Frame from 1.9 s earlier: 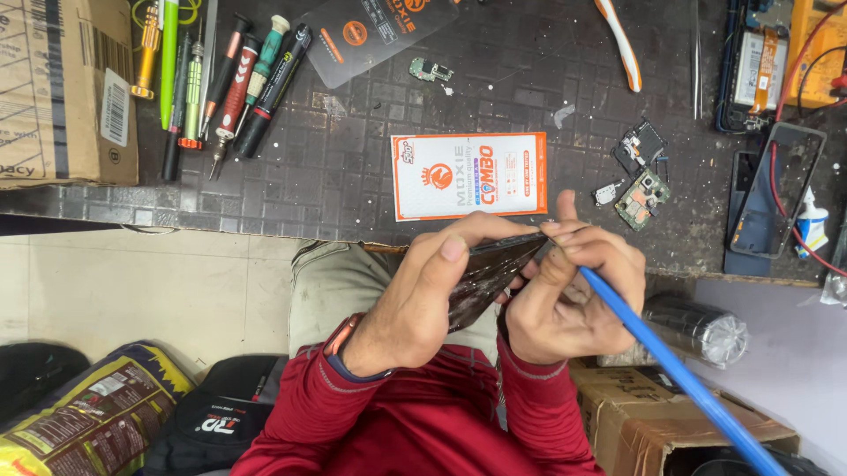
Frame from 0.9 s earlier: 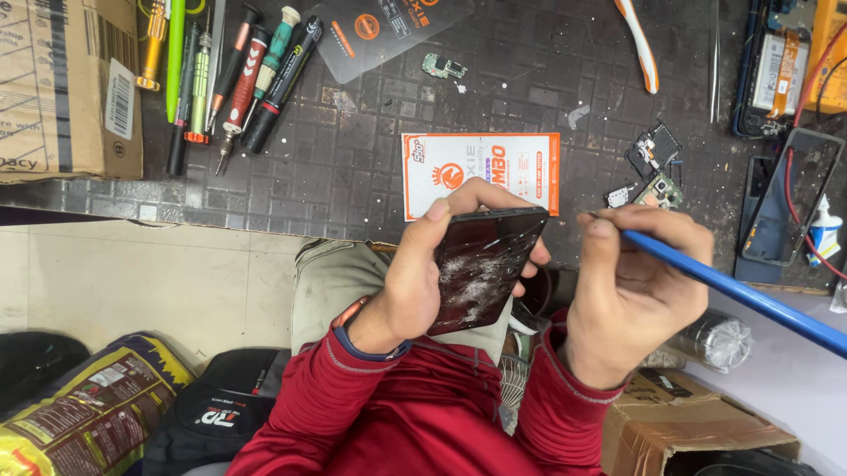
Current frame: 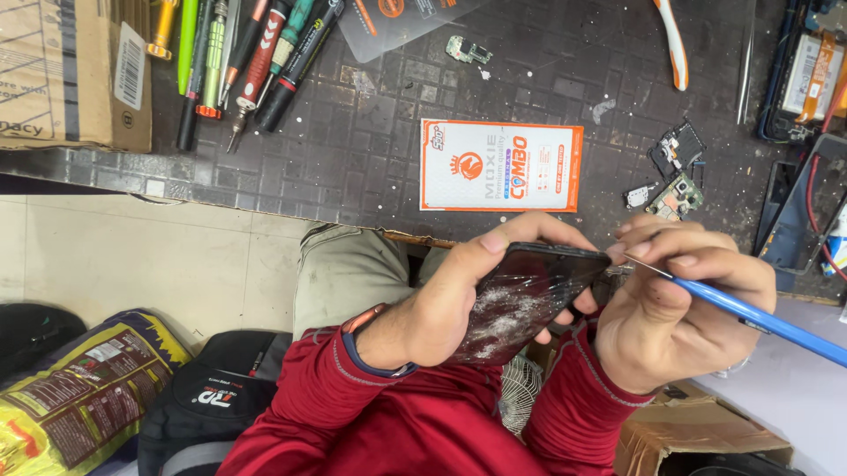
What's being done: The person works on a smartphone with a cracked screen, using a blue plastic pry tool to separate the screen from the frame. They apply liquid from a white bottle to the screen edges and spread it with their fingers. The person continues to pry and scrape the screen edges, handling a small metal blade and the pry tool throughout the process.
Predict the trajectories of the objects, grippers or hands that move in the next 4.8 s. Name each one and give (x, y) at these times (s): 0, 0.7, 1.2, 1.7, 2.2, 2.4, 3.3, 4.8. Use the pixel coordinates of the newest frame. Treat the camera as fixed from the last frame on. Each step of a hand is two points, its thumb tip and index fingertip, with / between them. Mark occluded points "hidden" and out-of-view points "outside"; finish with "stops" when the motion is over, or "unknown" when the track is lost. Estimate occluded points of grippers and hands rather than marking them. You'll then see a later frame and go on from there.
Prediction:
black smartphone with cracked screen: (519, 301) (529, 324) (524, 325) (531, 313) (526, 319) (507, 308) (498, 303) (500, 308)
long blue pry tool with metal blade: (761, 320) (755, 316) (752, 340) (661, 404) (745, 262) (747, 305) (737, 273) (724, 363)
left hand: (496, 222)/(576, 257) (525, 248)/(578, 274) (518, 248)/(576, 263) (521, 262)/(548, 274) (521, 306)/(544, 253) (497, 254)/(523, 260) (498, 237)/(541, 271) (497, 242)/(539, 271)
right hand: (662, 281)/(685, 260) (605, 267)/(631, 270) (598, 269)/(621, 273) (566, 264)/(590, 279) (573, 252)/(587, 247) (566, 248)/(584, 251) (564, 258)/(568, 246) (563, 261)/(585, 253)

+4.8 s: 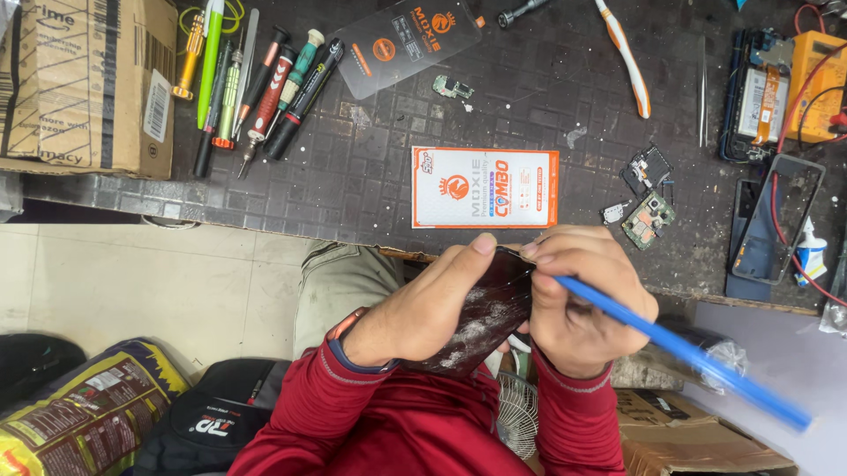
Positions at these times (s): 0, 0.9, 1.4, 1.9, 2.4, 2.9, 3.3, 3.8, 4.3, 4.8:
black smartphone with cracked screen: (484, 312) (491, 312) (482, 293) (492, 310) (487, 316) (496, 310) (486, 299) (479, 279) (491, 319) (549, 291)
long blue pry tool with metal blade: (675, 346) (708, 245) (773, 298) (743, 324) (721, 391) (746, 361) (748, 252) (724, 322) (619, 328) (750, 214)
left hand: (479, 251)/(520, 279) (494, 297)/(508, 258) (443, 213)/(538, 228) (442, 229)/(541, 248) (440, 241)/(538, 253) (454, 268)/(539, 267) (440, 261)/(529, 257) (440, 200)/(509, 201) (503, 238)/(526, 228) (545, 347)/(551, 246)
right hand: (534, 262)/(554, 256) (546, 262)/(550, 259) (629, 246)/(648, 240) (600, 265)/(623, 263) (594, 277)/(617, 275) (591, 271)/(607, 271) (584, 255)/(594, 256) (630, 292)/(621, 260) (564, 221)/(563, 212) (673, 195)/(647, 188)

